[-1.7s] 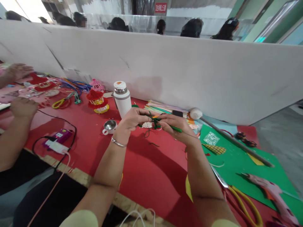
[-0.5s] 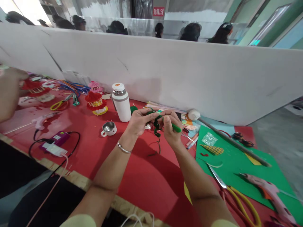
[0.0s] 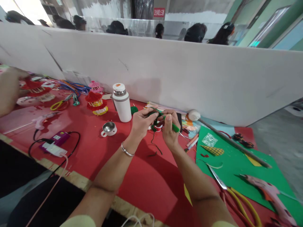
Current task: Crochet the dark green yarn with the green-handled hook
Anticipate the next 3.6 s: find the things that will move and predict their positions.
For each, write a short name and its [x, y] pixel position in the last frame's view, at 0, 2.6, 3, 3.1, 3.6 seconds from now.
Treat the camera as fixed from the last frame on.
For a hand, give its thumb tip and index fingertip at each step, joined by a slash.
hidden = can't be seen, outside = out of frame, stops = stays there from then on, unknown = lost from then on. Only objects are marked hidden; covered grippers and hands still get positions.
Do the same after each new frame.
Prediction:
dark green crocheted yarn piece: [155, 122] [153, 119] [153, 122] [152, 127] [146, 128]
left hand: [160, 113]/[158, 107] [161, 115]/[159, 107] [155, 117]/[157, 111] [154, 117]/[156, 112] [149, 119]/[154, 114]

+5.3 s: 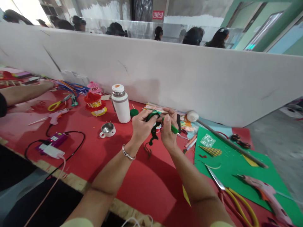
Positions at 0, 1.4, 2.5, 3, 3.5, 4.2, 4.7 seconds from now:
green-handled crochet hook: [171, 126] [173, 131] [170, 126] [176, 126] [179, 129] [175, 124] [170, 123]
dark green crocheted yarn piece: [154, 127] [142, 129] [151, 127] [152, 128] [147, 130] [145, 125] [151, 127]
left hand: [159, 116]/[158, 113] [147, 122]/[146, 121] [154, 117]/[150, 118] [154, 118]/[149, 119] [149, 121]/[149, 120] [152, 116]/[150, 114] [157, 118]/[155, 117]
right hand: [167, 118]/[157, 121] [160, 129]/[156, 123] [163, 122]/[158, 119] [165, 125]/[160, 120] [166, 128]/[162, 125] [165, 118]/[157, 113] [160, 119]/[157, 119]

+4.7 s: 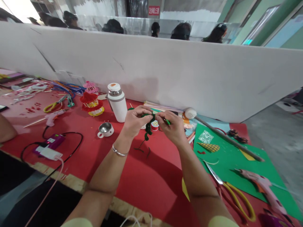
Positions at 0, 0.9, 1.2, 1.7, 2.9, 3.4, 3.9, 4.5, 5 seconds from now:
green-handled crochet hook: [167, 121] [167, 121] [168, 121] [178, 116] [168, 117] [167, 117] stops
left hand: [154, 117]/[152, 115] [155, 116]/[155, 113] [154, 115]/[154, 115] [154, 113]/[152, 113] [155, 112]/[155, 114] [154, 114]/[151, 114] [157, 114]/[150, 95] [154, 115]/[148, 98] [155, 120]/[152, 101]
right hand: [157, 117]/[154, 118] [158, 118]/[155, 118] [159, 116]/[156, 118] [188, 108]/[169, 113] [162, 110]/[157, 118] [165, 109]/[159, 119] [163, 110]/[157, 120] [166, 109]/[158, 119] [165, 110]/[157, 116]

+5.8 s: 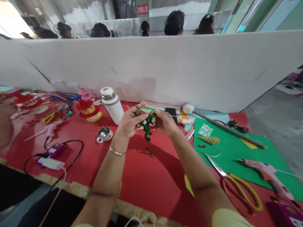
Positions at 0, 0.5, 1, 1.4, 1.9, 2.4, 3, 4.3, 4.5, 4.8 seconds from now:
dark green crocheted yarn piece: [147, 127] [149, 123] [149, 124] [148, 124] [149, 125] [148, 124] [148, 124] [147, 122] [147, 119] [150, 130]
left hand: [149, 115]/[147, 103] [147, 112]/[145, 111] [148, 112]/[143, 113] [147, 112]/[143, 112] [149, 113]/[145, 113] [148, 112]/[145, 113] [150, 113]/[146, 112] [150, 116]/[142, 98] [149, 114]/[141, 99] [147, 120]/[149, 107]
right hand: [155, 109]/[152, 119] [150, 117]/[149, 117] [151, 116]/[150, 118] [151, 117]/[149, 118] [151, 119]/[149, 118] [152, 119]/[150, 117] [152, 118]/[149, 118] [154, 110]/[153, 117] [152, 112]/[150, 117] [157, 112]/[153, 120]

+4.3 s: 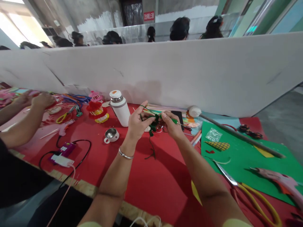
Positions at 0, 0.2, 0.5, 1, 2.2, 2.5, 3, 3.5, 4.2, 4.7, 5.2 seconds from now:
green-handled crochet hook: [169, 119] [166, 122] [166, 119] [171, 121] [164, 128] [171, 129] [172, 121] [168, 122] [171, 132] [176, 135] [175, 138]
dark green crocheted yarn piece: [154, 124] [154, 122] [156, 132] [155, 136] [154, 127] [154, 128] [154, 133] [152, 130] [149, 126] [155, 135] [158, 130]
left hand: [157, 119]/[149, 101] [156, 117]/[149, 102] [154, 123]/[155, 110] [155, 127]/[157, 116] [151, 120]/[153, 114] [154, 124]/[155, 118] [154, 122]/[155, 117] [153, 120]/[153, 115] [154, 122]/[155, 115] [156, 125]/[161, 121] [164, 123]/[163, 120]
right hand: [161, 113]/[159, 120] [159, 115]/[157, 120] [164, 115]/[159, 123] [163, 121]/[161, 128] [156, 126]/[151, 124] [160, 127]/[156, 131] [164, 118]/[158, 125] [158, 116]/[155, 124] [163, 123]/[157, 128] [167, 125]/[161, 133] [168, 128]/[162, 128]

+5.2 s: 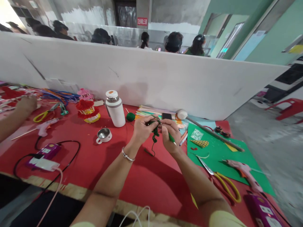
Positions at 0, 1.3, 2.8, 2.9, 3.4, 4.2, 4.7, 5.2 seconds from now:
green-handled crochet hook: [169, 136] [171, 131] [174, 131] [173, 131] [170, 134] [175, 134] [173, 133] hidden
dark green crocheted yarn piece: [155, 129] [150, 137] [156, 129] [156, 129] [158, 131] [150, 135] [146, 133] [156, 130]
left hand: [160, 123]/[159, 120] [157, 125]/[158, 122] [162, 125]/[162, 121] [161, 125]/[162, 121] [161, 124]/[161, 120] [154, 127]/[158, 123] [152, 127]/[154, 123] [162, 125]/[162, 122]
right hand: [164, 127]/[158, 128] [166, 130]/[158, 130] [168, 125]/[160, 132] [168, 125]/[161, 131] [165, 130]/[160, 129] [164, 136]/[159, 129] [164, 135]/[160, 130] unknown

